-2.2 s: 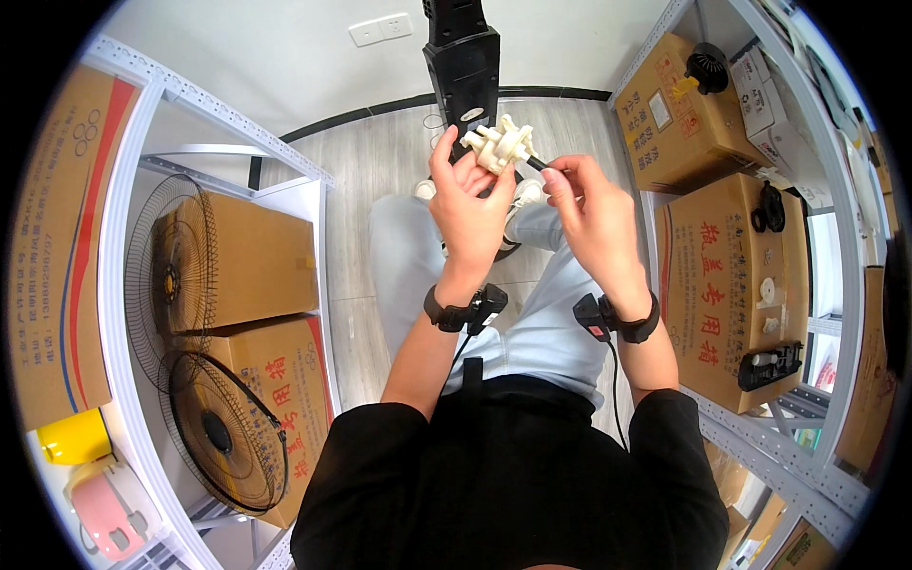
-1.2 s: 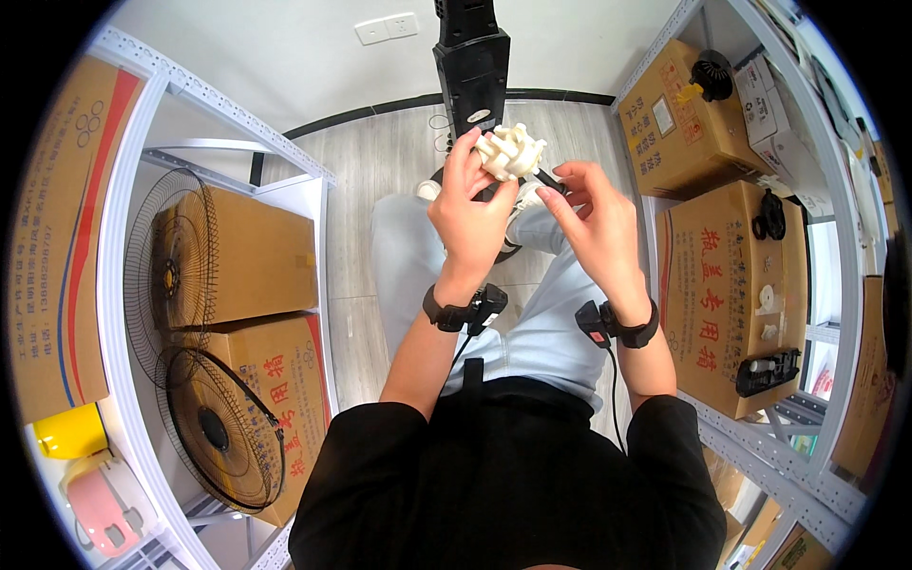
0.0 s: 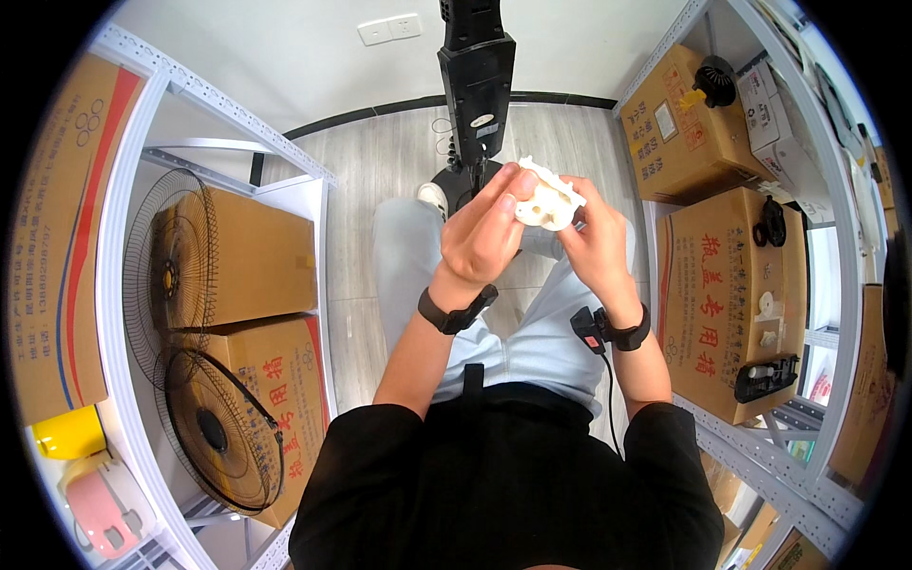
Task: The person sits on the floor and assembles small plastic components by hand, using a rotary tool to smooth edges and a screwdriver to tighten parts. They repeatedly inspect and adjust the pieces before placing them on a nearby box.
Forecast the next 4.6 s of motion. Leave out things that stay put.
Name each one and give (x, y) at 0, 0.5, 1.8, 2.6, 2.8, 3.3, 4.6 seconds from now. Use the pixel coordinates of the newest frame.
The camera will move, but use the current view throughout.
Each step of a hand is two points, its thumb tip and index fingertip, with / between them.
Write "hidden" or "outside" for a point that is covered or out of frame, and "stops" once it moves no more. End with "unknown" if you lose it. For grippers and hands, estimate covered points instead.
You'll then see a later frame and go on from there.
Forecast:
cream plastic gearbox housing: (547, 198) (553, 202) (532, 206) (535, 210) (533, 209) (549, 222) (558, 226)
left hand: (525, 193)/(505, 189) (524, 194)/(516, 196) (508, 211)/(487, 197) (508, 212)/(493, 199) (508, 212)/(491, 197) (525, 211)/(517, 210) (537, 218)/(531, 220)
right hand: (551, 208)/(555, 182) (548, 210)/(556, 183) (539, 225)/(549, 200) (547, 232)/(551, 203) stops

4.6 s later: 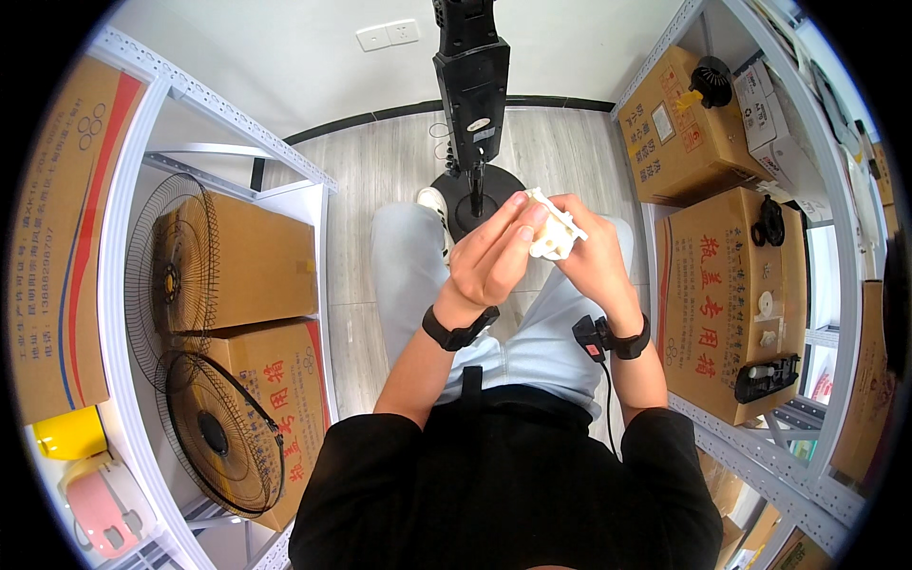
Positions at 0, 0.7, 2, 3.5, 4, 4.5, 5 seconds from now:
cream plastic gearbox housing: (554, 228) (487, 170) (505, 179) (509, 192) (519, 190) (504, 196) (497, 201)
gearbox cover with black knob shaft: hidden (504, 181) (492, 180) (525, 195) (614, 161) (600, 167) (591, 173)
left hand: (533, 220)/(526, 222) (499, 193)/(435, 147) (495, 183)/(485, 164) (489, 187)/(502, 176) (488, 187)/(502, 175) (495, 208)/(492, 176) (482, 208)/(491, 180)
right hand: (543, 234)/(547, 206) (534, 231)/(552, 209) (535, 209)/(551, 188) (521, 222)/(533, 166) (601, 180)/(615, 137) (597, 185)/(594, 146) (590, 189)/(586, 149)

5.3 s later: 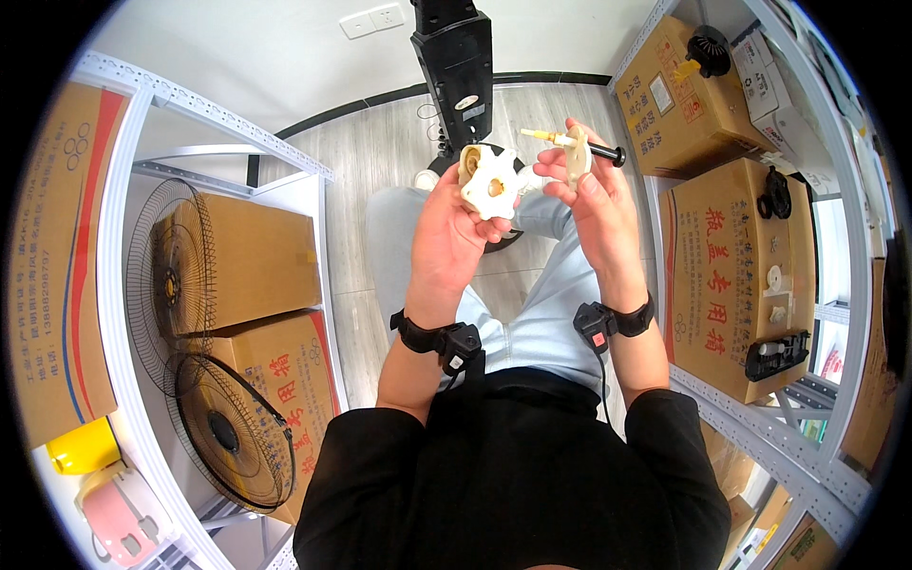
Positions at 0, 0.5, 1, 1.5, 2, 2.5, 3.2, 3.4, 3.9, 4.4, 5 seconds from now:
gearbox cover with black knob shaft: (577, 152) (571, 157) (570, 161) (573, 161) (571, 161) (567, 165) (564, 173) (564, 170) stops
right hand: (574, 171)/(568, 122) (574, 175)/(561, 130) (574, 178)/(560, 133) (577, 177)/(561, 131) (580, 174)/(556, 131) (590, 167)/(542, 141) (581, 181)/(541, 146) (586, 172)/(541, 143) (587, 162)/(535, 149) (591, 165)/(537, 148) (575, 171)/(550, 140)

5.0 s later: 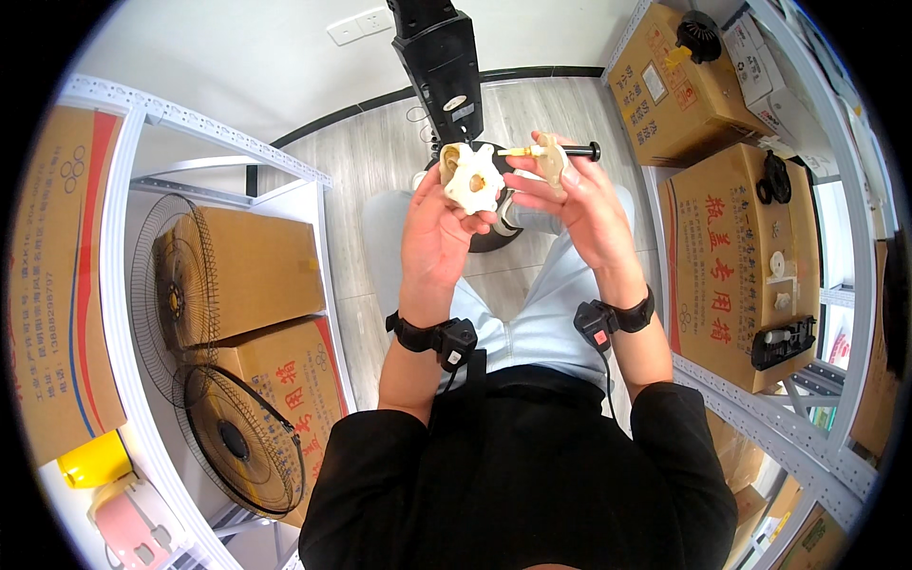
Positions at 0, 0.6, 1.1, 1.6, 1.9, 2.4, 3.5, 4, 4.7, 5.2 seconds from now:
cream plastic gearbox housing: (470, 178) (488, 164) (492, 172) (490, 171) (491, 167) (508, 174) (486, 194) (486, 192) (480, 176) (482, 181)
gearbox cover with black knob shaft: (553, 160) (522, 182) (507, 175) (507, 172) (506, 170) (512, 167) (463, 166) (472, 159) (457, 147) (461, 150)
left hand: (448, 184)/(464, 157) (453, 168)/(469, 147) (471, 174)/(483, 152) (492, 181)/(485, 152) (490, 178)/(484, 150) (487, 175)/(493, 159) (442, 172)/(478, 166) (450, 174)/(491, 172) (437, 166)/(470, 159) (435, 169)/(472, 161)
right hand: (564, 166)/(538, 135) (512, 220)/(529, 147) (511, 209)/(512, 146) (503, 207)/(510, 140) (497, 204)/(511, 139) (506, 202)/(522, 147) (525, 182)/(510, 142) (525, 176)/(518, 145) (504, 209)/(505, 179) (518, 188)/(501, 192)

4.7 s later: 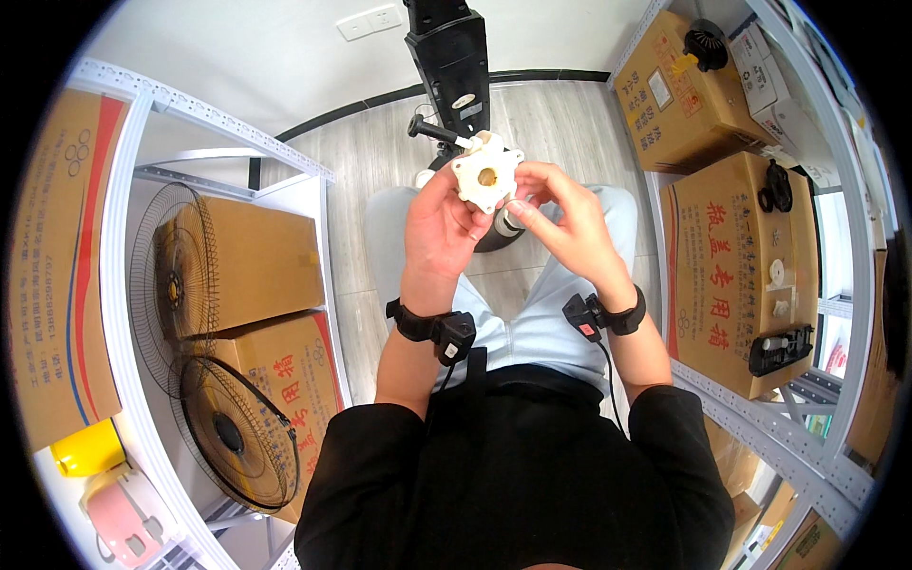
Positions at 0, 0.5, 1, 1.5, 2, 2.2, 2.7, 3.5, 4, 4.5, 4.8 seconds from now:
cream plastic gearbox housing: (487, 174) (488, 179) (486, 180) (482, 180) (490, 184) (506, 189) (511, 185) (517, 188) (491, 163) (483, 155) (478, 155)
gearbox cover with black knob shaft: (465, 144) (468, 148) (467, 149) (463, 147) (474, 151) (488, 159) (525, 182) (534, 198) (502, 170) (497, 166) (493, 166)
left hand: (444, 162)/(477, 156) (442, 165)/(479, 159) (445, 165)/(480, 164) (442, 166)/(477, 159) (447, 167)/(480, 159) (468, 172)/(495, 167) (508, 185)/(502, 158) (520, 206)/(507, 149) (490, 180)/(484, 146) (481, 173)/(473, 138) (479, 173)/(472, 138)
right hand: (510, 207)/(512, 178) (525, 187)/(508, 190) (528, 175)/(507, 200) (514, 194)/(508, 183) (528, 174)/(514, 180) (543, 156)/(531, 134) (533, 192)/(512, 148) (554, 255)/(518, 160) (522, 219)/(521, 201) stops

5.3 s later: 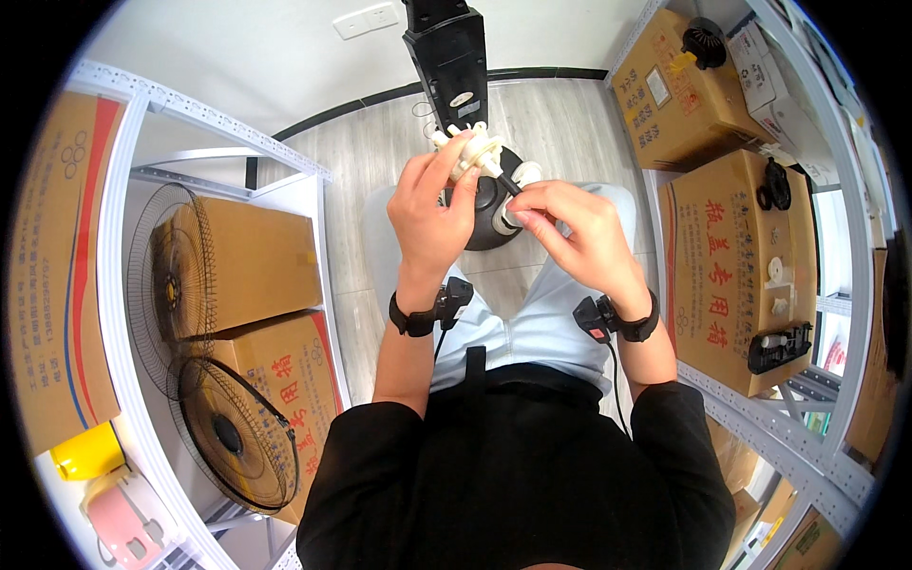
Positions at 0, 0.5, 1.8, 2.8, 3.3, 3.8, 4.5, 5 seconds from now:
cream plastic gearbox housing: (470, 150) (476, 150) (523, 190) (498, 173) (504, 179) (513, 177) (517, 182) (518, 183)
gearbox cover with black knob shaft: (489, 162) (495, 164) (524, 207) (513, 176) (523, 178) (538, 171) (565, 160) (578, 161)
left hand: (473, 170)/(468, 135) (479, 176)/(478, 142) (507, 209)/(516, 174) (508, 182)/(495, 149) (506, 203)/(497, 159) stops
right hand: (525, 215)/(521, 207) (525, 216)/(520, 206) (517, 270)/(511, 152) (511, 213)/(513, 142) (522, 207)/(523, 146) (534, 199)/(536, 146) (566, 189)/(555, 138) (587, 187)/(559, 135)

